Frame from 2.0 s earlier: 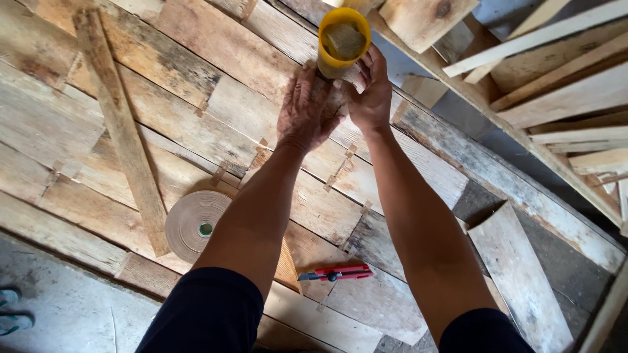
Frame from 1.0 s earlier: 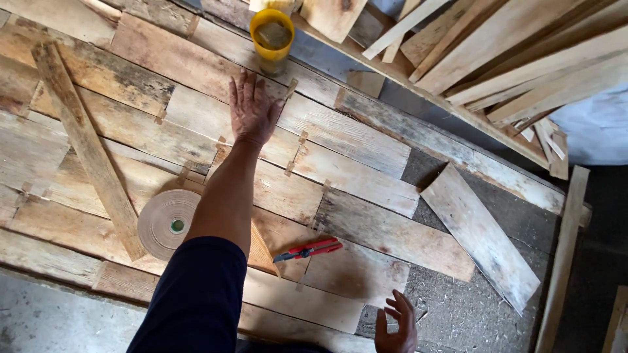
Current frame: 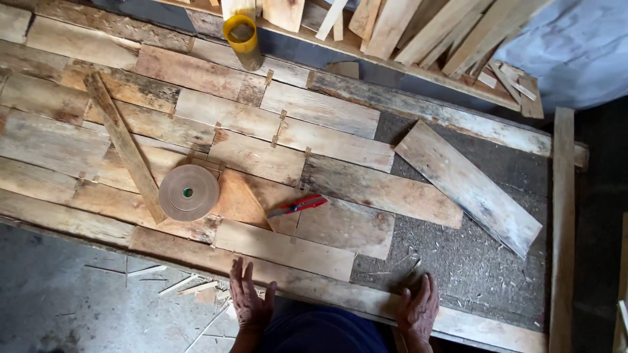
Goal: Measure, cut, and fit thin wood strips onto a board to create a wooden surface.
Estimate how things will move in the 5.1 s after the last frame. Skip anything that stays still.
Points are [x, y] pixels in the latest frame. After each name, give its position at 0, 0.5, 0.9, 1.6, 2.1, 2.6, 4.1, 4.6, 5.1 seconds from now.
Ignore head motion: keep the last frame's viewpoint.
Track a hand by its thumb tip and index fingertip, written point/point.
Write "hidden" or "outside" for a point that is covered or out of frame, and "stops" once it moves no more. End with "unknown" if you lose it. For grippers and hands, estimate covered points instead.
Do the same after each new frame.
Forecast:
red utility knife: [299, 205] [299, 205] [299, 205] [299, 205] [299, 205] [299, 205] [299, 205] [328, 249] [316, 274]
left hand: [274, 280]/[250, 261] [266, 285]/[229, 276] [263, 292]/[225, 287] [281, 127]/[255, 109] [275, 86]/[252, 68] [276, 92]/[253, 77] [298, 174]/[274, 149] [330, 234]/[307, 210] [359, 277]/[348, 248]
right hand: [406, 290]/[429, 276] [406, 301]/[428, 283] [408, 305]/[428, 288] [402, 297]/[429, 288] [401, 294]/[427, 284] [401, 293]/[427, 284] [398, 285]/[422, 273] [410, 292]/[439, 278] [439, 226]/[468, 193]

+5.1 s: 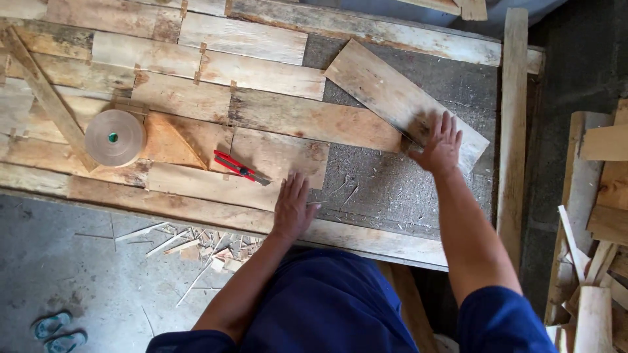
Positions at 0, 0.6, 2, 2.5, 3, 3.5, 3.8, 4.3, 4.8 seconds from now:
long narrow wood strip: [511, 157] [511, 157] [394, 156] [234, 148] [229, 162] [244, 162] [246, 159] [244, 144] [363, 172]
left hand: [319, 205]/[306, 177] [320, 205]/[310, 177] [363, 210]/[355, 186] [266, 157]/[261, 156] [231, 152]/[229, 149] [253, 152]/[253, 143] [273, 159]/[273, 150] [263, 152]/[244, 112] [343, 152]/[314, 96]
right hand: [411, 151]/[440, 111] [458, 149]/[488, 137] [422, 250]/[419, 241] [402, 227]/[413, 208] [410, 210]/[413, 201] [426, 208]/[430, 207] [437, 210]/[441, 209] [370, 223]/[370, 212] [359, 233]/[367, 216]

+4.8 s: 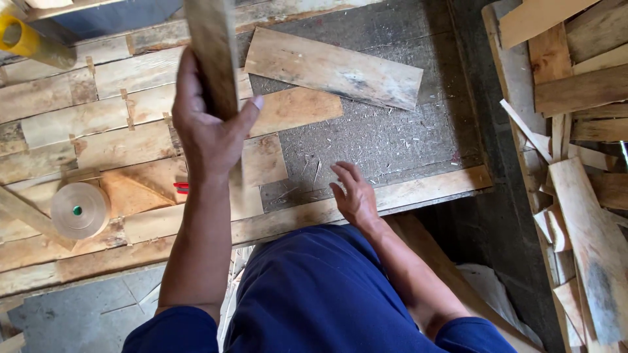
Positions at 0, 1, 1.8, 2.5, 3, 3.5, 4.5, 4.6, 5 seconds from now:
long narrow wood strip: [218, 74] [325, 175] [454, 138] [464, 139] [465, 133] [469, 140] [472, 138] [473, 139] [465, 147]
left hand: [257, 98]/[200, 48] [283, 165]/[277, 152] [324, 206]/[329, 182] [321, 217]/[325, 196] [322, 219]/[326, 198] [323, 215]/[328, 194] [332, 184]/[329, 165] [339, 163]/[338, 142] [374, 49]/[370, 14]
right hand: [331, 186]/[332, 168] [390, 192]/[381, 176] [449, 192]/[480, 174] [454, 189]/[485, 175] [450, 184]/[485, 174] [456, 187]/[491, 178] [463, 191]/[496, 183] [464, 192]/[498, 184] [462, 200]/[491, 193]

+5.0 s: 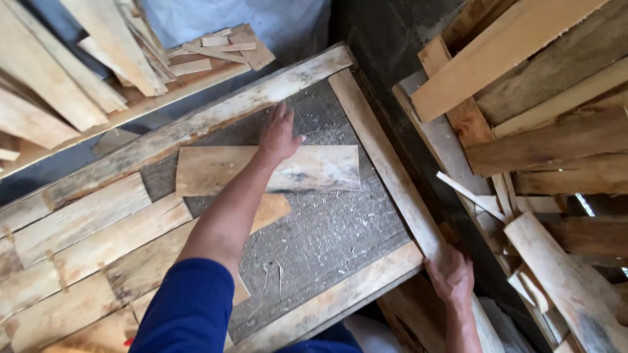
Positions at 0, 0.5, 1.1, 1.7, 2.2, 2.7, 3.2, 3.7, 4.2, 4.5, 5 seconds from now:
red utility knife: [129, 342] [129, 342] [129, 342] [129, 342] [129, 342] [129, 342] outside outside outside outside outside
long narrow wood strip: [412, 211] [405, 202] [405, 204] [409, 206] [410, 211] [407, 183] [403, 215] [439, 226] stops
left hand: [303, 138]/[291, 110] [304, 120]/[287, 81] [300, 125]/[287, 83] [277, 205]/[265, 177] [210, 345]/[184, 329] outside [133, 331]/[114, 350] [148, 322]/[141, 335] [159, 309]/[157, 325] [198, 299]/[206, 300] [354, 324]/[351, 334]
right hand: [427, 260]/[451, 246] [423, 260]/[448, 245] [419, 257]/[442, 241] [423, 262]/[447, 247] [422, 267]/[446, 251] [424, 276]/[455, 267] [409, 290]/[446, 274] [391, 330]/[413, 316] outside/[373, 351] outside outside/[379, 349]

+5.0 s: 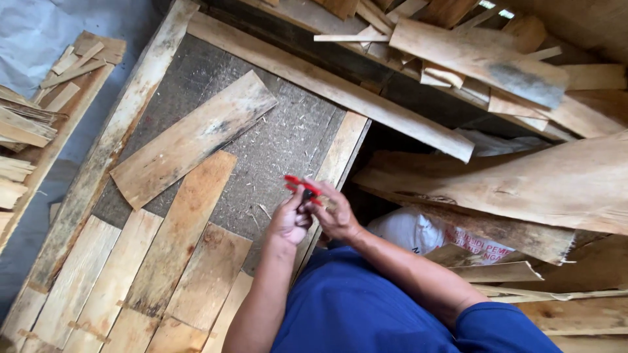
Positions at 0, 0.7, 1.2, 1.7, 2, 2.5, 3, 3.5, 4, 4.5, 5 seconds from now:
red utility knife: [305, 188] [377, 135] [373, 131] [367, 123] [361, 123] [356, 123] [359, 119] [354, 103] stops
left hand: [298, 187]/[303, 196] [327, 121]/[328, 122] [344, 125]/[345, 114] [338, 122]/[346, 95] [345, 126]/[354, 90] [338, 119]/[351, 97] [346, 120]/[352, 89] [341, 114]/[351, 94] [342, 110]/[350, 93] [343, 109]/[351, 92] [345, 106]/[348, 93]
right hand: [307, 207]/[304, 179] [376, 136]/[369, 137] [371, 135]/[366, 135] [364, 125]/[360, 129] [360, 126]/[356, 129] [355, 126]/[352, 126] [358, 119]/[356, 123] [354, 100]/[348, 108] [353, 99]/[350, 106] stops

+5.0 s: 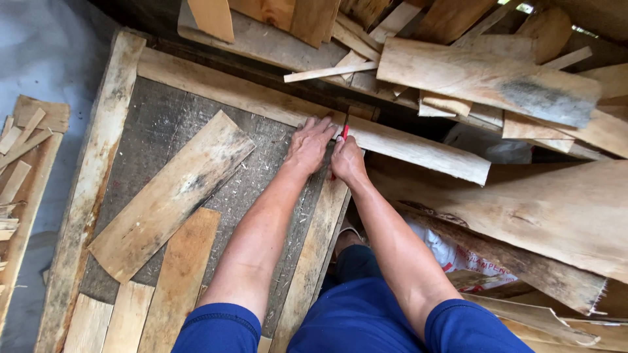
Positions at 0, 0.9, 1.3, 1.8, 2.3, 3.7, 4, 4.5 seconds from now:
red utility knife: [342, 138] [343, 137] [344, 134] [326, 149] [253, 195] [233, 228] stops
long narrow wood strip: [314, 118] [315, 110] [305, 107] [264, 139] [195, 238] [187, 298] [193, 296] [197, 290]
left hand: [331, 144]/[334, 127] [293, 105]/[301, 100] [295, 99]/[300, 97] [262, 134]/[271, 121] [213, 241]/[201, 222] [216, 264]/[213, 257] [237, 241]/[234, 231] [240, 237]/[234, 230]
right hand: [340, 133]/[342, 142] [339, 130]/[337, 147] [340, 129]/[336, 144] [321, 148]/[323, 159] [254, 200]/[267, 203] [250, 234]/[241, 227] stops

